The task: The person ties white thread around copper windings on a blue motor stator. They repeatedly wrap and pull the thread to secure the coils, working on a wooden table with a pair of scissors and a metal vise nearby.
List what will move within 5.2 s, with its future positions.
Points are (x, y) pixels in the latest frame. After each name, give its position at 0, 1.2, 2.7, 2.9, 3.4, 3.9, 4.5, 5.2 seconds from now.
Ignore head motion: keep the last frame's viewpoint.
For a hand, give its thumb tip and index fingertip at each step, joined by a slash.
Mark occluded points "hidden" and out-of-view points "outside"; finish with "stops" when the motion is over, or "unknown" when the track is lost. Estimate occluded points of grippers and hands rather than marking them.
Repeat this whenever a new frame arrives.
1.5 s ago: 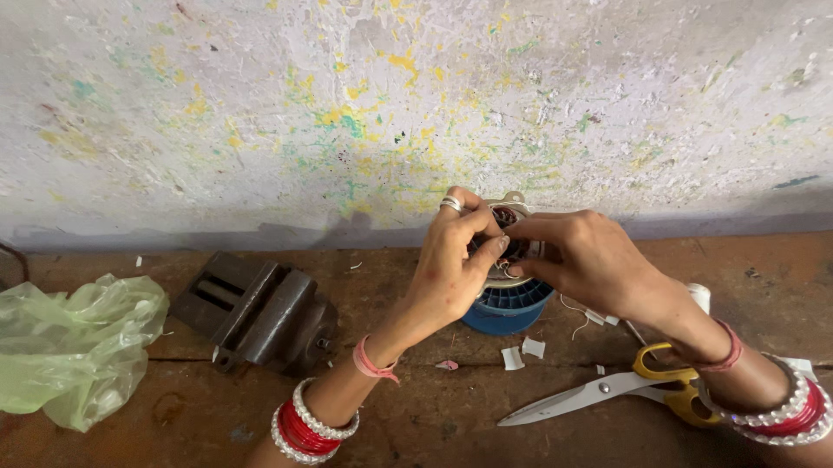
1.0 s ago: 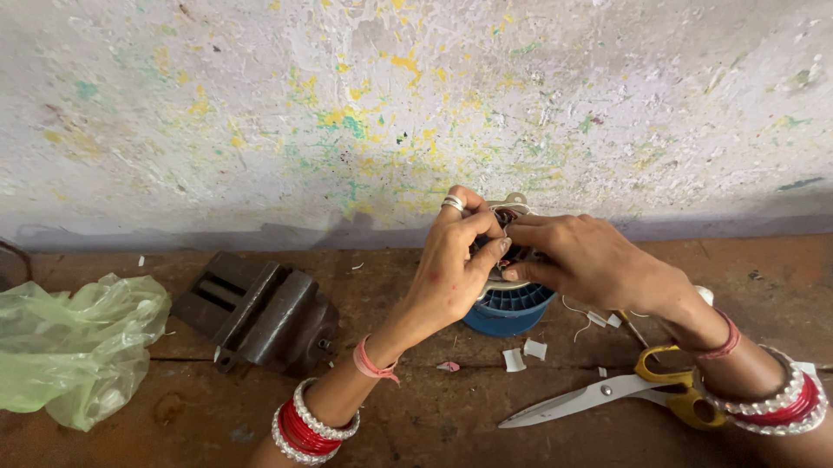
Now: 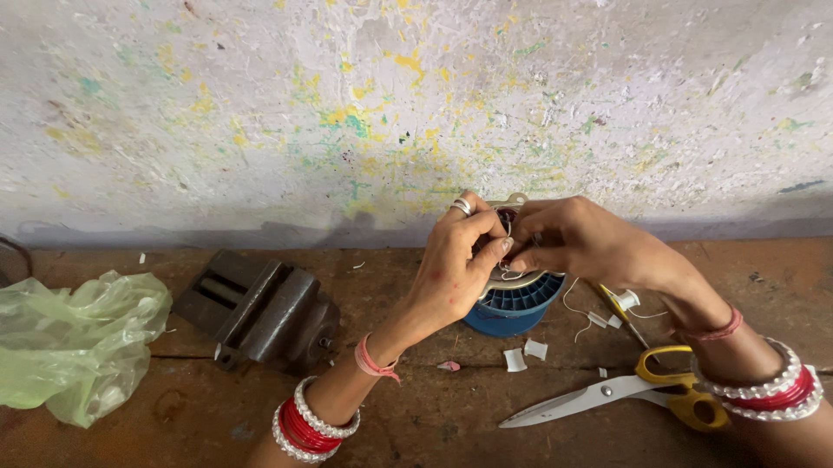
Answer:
white tying thread: (506, 255) (511, 258) (513, 243) (526, 237) (553, 266) (540, 274) (574, 228) (538, 244)
right hand: (519, 265)/(507, 252) (512, 252)/(496, 233) (524, 232)/(499, 204) (546, 222)/(533, 216) (623, 269)/(603, 254) (607, 261)/(591, 225) (807, 89)/(788, 89) (535, 259)/(534, 241)

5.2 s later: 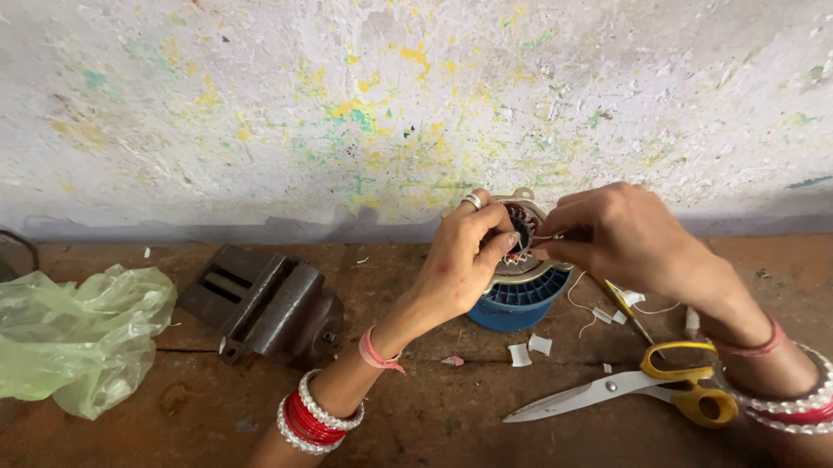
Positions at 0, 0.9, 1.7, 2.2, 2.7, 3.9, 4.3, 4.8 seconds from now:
white tying thread: (541, 239) (546, 223) (518, 257) (551, 233) (559, 235) (558, 221) (549, 216) (573, 212)
left hand: (514, 239)/(500, 241) (516, 269)/(515, 240) (546, 287)/(515, 232) (536, 292)/(516, 239) (528, 265)/(517, 243) (526, 250)/(525, 218) (528, 248)/(522, 247) (524, 241)/(512, 243)
right hand: (538, 254)/(537, 237) (563, 209)/(546, 226) (517, 268)/(524, 286) (529, 196)/(526, 212) (532, 198)/(530, 217) (547, 181)/(542, 197) (562, 170)/(559, 187) (613, 183)/(595, 162)

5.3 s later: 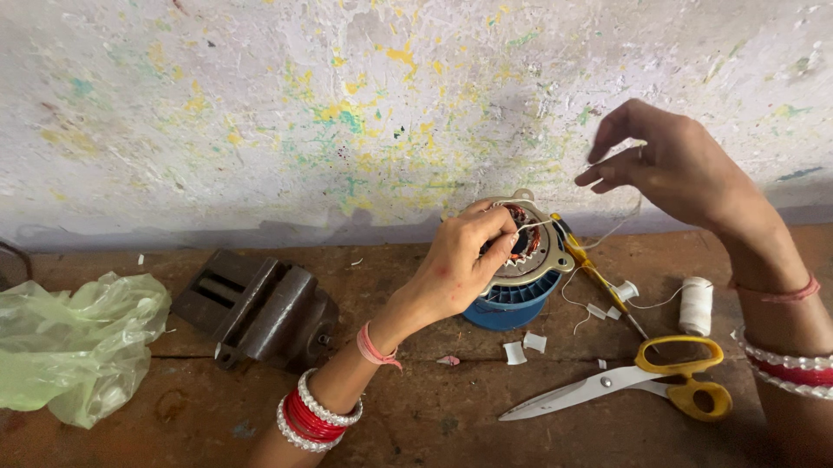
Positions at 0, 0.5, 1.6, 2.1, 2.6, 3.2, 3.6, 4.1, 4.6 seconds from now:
white tying thread: (594, 239) (548, 225) (538, 227) (541, 230) (537, 231) (536, 219) (525, 209) (521, 222) (527, 265)
right hand: (606, 167)/(597, 145) (583, 222)/(576, 207) (556, 250)/(540, 236) (566, 255)/(561, 240) (552, 269)/(547, 260) (545, 275)/(537, 257) (530, 276)/(526, 258) (516, 276)/(527, 233) (540, 234)/(527, 223)

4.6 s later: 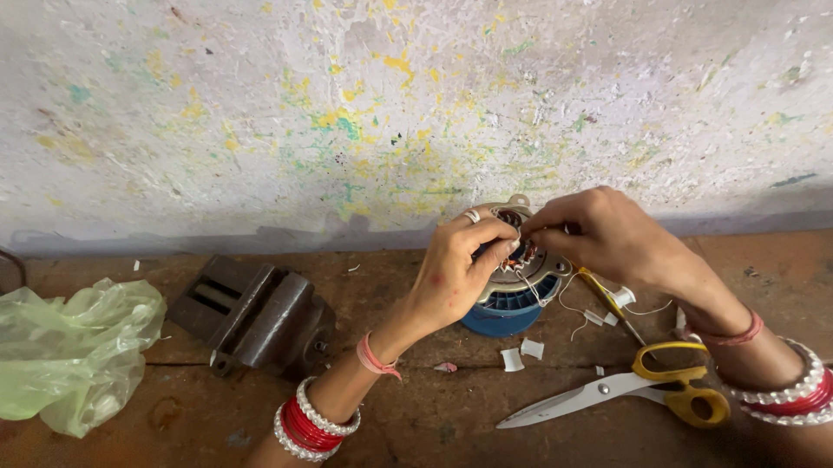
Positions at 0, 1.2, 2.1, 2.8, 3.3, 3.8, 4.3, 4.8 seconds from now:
white tying thread: (523, 270) (520, 262) (525, 252) (526, 243) (543, 270) (535, 278) (538, 234) (540, 251)
right hand: (536, 240)/(523, 229) (529, 234)/(519, 226) (527, 206)/(511, 199) (541, 245)/(532, 223) (555, 282)/(557, 275) (550, 268)/(528, 255) (556, 189)/(554, 180) (572, 191)/(559, 184)

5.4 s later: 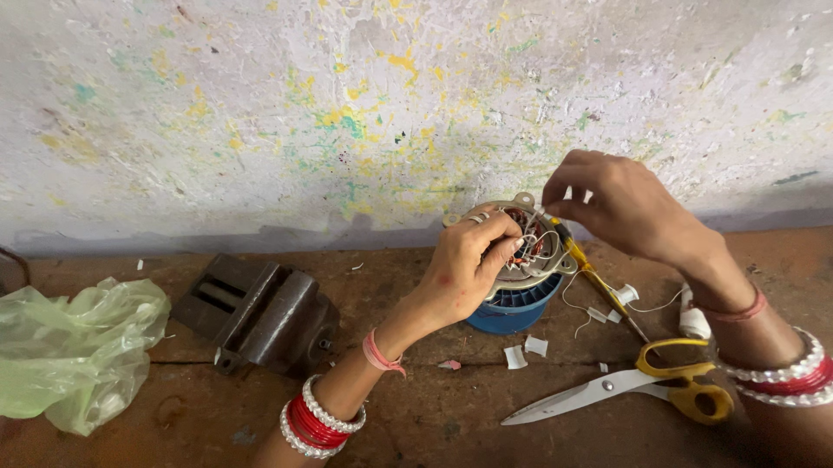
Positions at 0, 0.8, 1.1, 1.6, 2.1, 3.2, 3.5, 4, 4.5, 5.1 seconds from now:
white tying thread: (541, 242) (540, 246) (539, 243) (540, 243) (541, 240) (564, 234) (552, 250) (586, 232) (538, 254) (531, 250)
right hand: (549, 209)/(548, 201) (569, 196)/(559, 209) (551, 209)/(539, 210) (541, 218)/(535, 208) (548, 194)/(547, 186) (803, 43)/(803, 43) (575, 198)/(561, 205) (603, 193)/(608, 206) (560, 250)/(572, 247) (555, 274)/(559, 280)

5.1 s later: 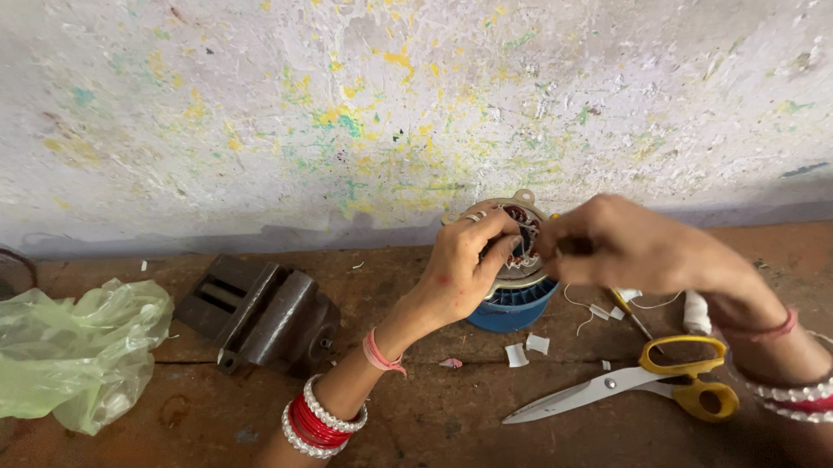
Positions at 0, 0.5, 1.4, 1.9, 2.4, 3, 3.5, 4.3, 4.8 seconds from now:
white tying thread: (531, 247) (535, 240) (597, 232) (537, 250) (542, 234) (607, 296) (582, 230) (551, 222) (549, 242)
left hand: (515, 238)/(514, 237) (519, 238)/(514, 238) (518, 237)/(513, 236) (517, 238)/(514, 239) (513, 233)/(517, 234) (536, 292)/(517, 251) (549, 294)/(510, 265) (542, 288)/(520, 258) (500, 276)/(512, 257)
right hand: (556, 272)/(560, 278) (550, 211)/(553, 201) (657, 102)/(661, 125) (539, 257)/(524, 238) (559, 221)/(562, 220) (575, 248)/(603, 270) (562, 160)/(580, 200) (546, 159)/(569, 196) (552, 192)/(580, 228)

